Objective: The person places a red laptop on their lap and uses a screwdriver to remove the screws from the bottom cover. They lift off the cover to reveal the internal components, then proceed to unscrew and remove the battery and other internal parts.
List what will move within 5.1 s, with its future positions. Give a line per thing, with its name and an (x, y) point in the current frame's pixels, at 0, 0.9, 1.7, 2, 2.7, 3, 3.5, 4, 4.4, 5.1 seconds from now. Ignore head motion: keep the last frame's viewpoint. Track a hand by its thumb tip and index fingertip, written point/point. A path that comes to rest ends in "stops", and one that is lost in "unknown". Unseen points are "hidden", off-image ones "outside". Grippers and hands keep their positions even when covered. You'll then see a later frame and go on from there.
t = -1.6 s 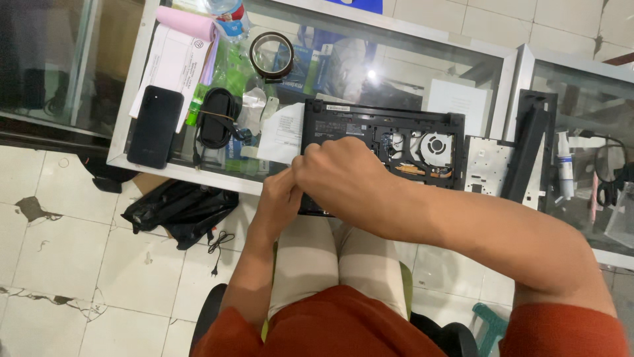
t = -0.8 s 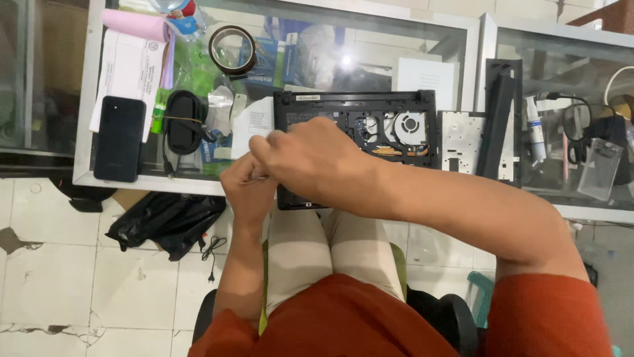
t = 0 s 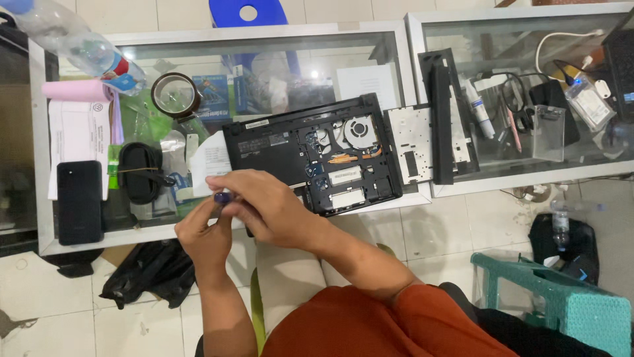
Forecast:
blue-handled screwdriver: (223, 198) (266, 170) (297, 165) (279, 148) (228, 98) (200, 93) (194, 98) (191, 85) (187, 88) (244, 74)
left hand: (231, 198)/(233, 205) (251, 195)/(242, 197) (258, 185)/(261, 190) (247, 177)/(248, 179) (215, 139)/(206, 120) (219, 141)/(211, 123) (206, 109)/(211, 112) (209, 100)/(205, 108) (205, 102)/(201, 111) (226, 132)/(220, 129)
right hand: (222, 206)/(212, 185) (271, 171)/(255, 153) (316, 156)/(307, 141) (287, 140)/(294, 118) (231, 96)/(228, 83) (192, 97)/(201, 82) (183, 119)/(173, 88) (172, 98)/(176, 73) (183, 102)/(164, 63) (261, 57)/(248, 39)

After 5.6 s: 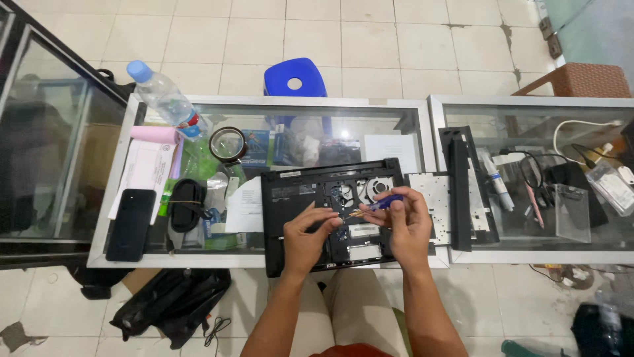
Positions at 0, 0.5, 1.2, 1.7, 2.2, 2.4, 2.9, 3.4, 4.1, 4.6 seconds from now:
blue-handled screwdriver: (376, 206) (428, 191) (442, 132) (429, 146) (421, 146) (420, 145) (416, 143) (426, 140) (450, 141) (460, 174)
left hand: (342, 220)/(336, 216) (360, 220)/(348, 198) (422, 266)/(421, 229) (407, 270)/(407, 243) (405, 227)/(398, 206) (396, 168)/(400, 145) (416, 147)/(400, 160) (427, 157)/(422, 150) (397, 179)/(395, 165) (404, 185)/(401, 182)
right hand: (400, 201)/(396, 189) (453, 191)/(453, 177) (451, 127)/(451, 116) (424, 147)/(426, 142) (423, 145)/(415, 144) (439, 146)/(424, 154) (413, 146)/(421, 133) (420, 140)/(420, 129) (468, 136)/(456, 127) (484, 170)/(482, 155)

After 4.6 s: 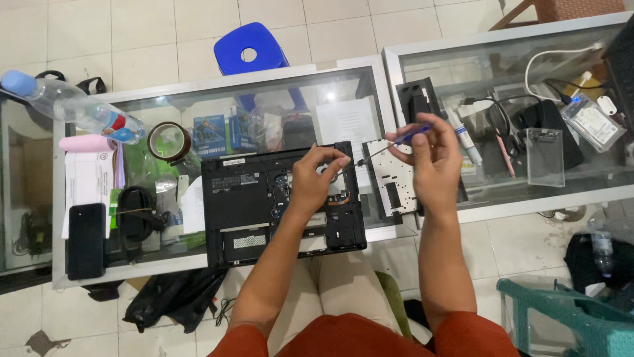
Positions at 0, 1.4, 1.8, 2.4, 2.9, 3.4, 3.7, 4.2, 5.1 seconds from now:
blue-handled screwdriver: (397, 141) (378, 182) (363, 178) (355, 183) (359, 179) (362, 177) (364, 176) (369, 172) (363, 179)
left hand: (348, 158)/(345, 155) (353, 249)/(327, 201) (353, 241)/(325, 195) (342, 237)/(329, 232) (341, 239)/(330, 242) stops
right hand: (419, 133)/(420, 115) (380, 183)/(387, 171) (353, 176)/(373, 175) (349, 186)/(348, 175) (350, 178)/(354, 167) (364, 174)/(366, 166) (367, 175)/(372, 165) (378, 171)/(376, 163) (364, 180)/(367, 171)

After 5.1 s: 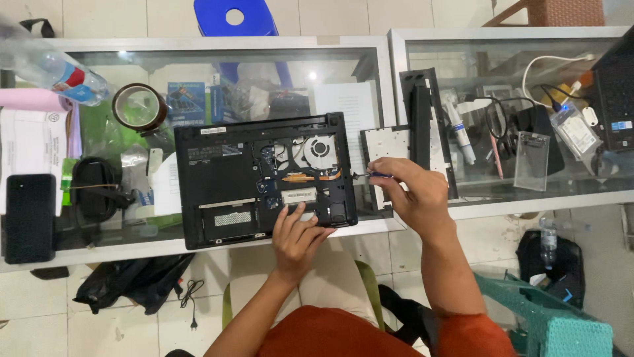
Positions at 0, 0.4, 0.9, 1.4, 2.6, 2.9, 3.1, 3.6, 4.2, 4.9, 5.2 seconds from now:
blue-handled screwdriver: (371, 175) (376, 167) (365, 166) (377, 173) (371, 168) (399, 173) (413, 183) (402, 211) (417, 231) (402, 239) (392, 235)
left hand: (333, 228)/(323, 232) (335, 227)/(324, 231) (359, 197)/(353, 164) (380, 172)/(372, 177) (374, 183)/(364, 169) (343, 192)/(340, 160) (346, 195)/(347, 188) (356, 219)/(349, 212) (316, 216)/(316, 199) (318, 227)/(316, 215) (355, 232)/(359, 213)
right hand: (372, 176)/(376, 166) (377, 171)/(380, 166) (368, 171)/(363, 160) (378, 174)/(390, 167) (370, 173)/(375, 159) (413, 172)/(415, 158) (450, 181)/(450, 162) (436, 212)/(438, 197) (437, 235)/(445, 219) (412, 244)/(423, 228) (385, 234)/(400, 226)

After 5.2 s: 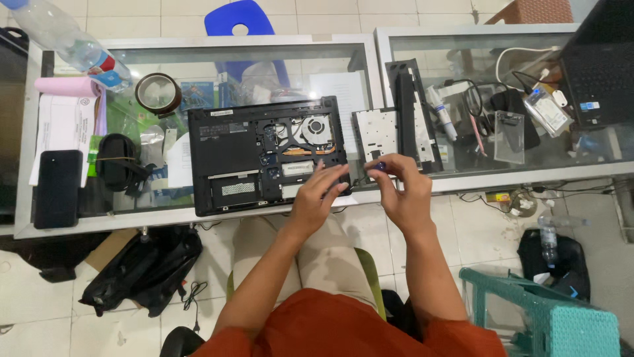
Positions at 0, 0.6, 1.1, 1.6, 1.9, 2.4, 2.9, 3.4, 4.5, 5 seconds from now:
left hand: (346, 184)/(349, 166) (359, 179)/(368, 174) (369, 184)/(371, 184) (368, 177)/(364, 174) (370, 181)/(360, 186) (361, 180)/(369, 181) (367, 181)/(360, 186) (368, 183)/(364, 183) (368, 179)/(359, 176) (368, 183)/(363, 177)
right hand: (369, 170)/(382, 161) (367, 167)/(377, 161) (372, 173)/(372, 165) (357, 171)/(363, 166) (363, 174)/(372, 165) (360, 171)/(372, 165) (363, 173)/(359, 166) (385, 163)/(359, 176) (360, 165)/(364, 160) (375, 165)/(359, 155)

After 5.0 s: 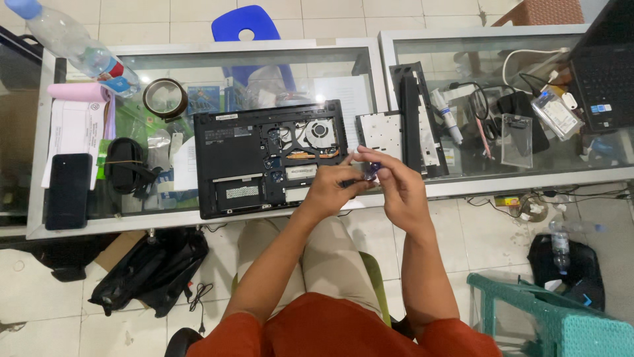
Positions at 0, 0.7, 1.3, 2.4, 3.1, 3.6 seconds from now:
blue-handled screwdriver: (371, 170) (416, 163) (395, 178) (364, 185) (359, 178) (358, 176)
left hand: (373, 186)/(368, 180) (356, 193)/(350, 190) (362, 187)/(360, 178) (235, 216)/(232, 209) (232, 219)/(186, 191) (233, 226)/(186, 194)
right hand: (380, 168)/(364, 158) (447, 160)/(441, 144) (423, 172)/(422, 162) (363, 188)/(366, 187) (359, 199)/(364, 192) (356, 195)/(356, 192)

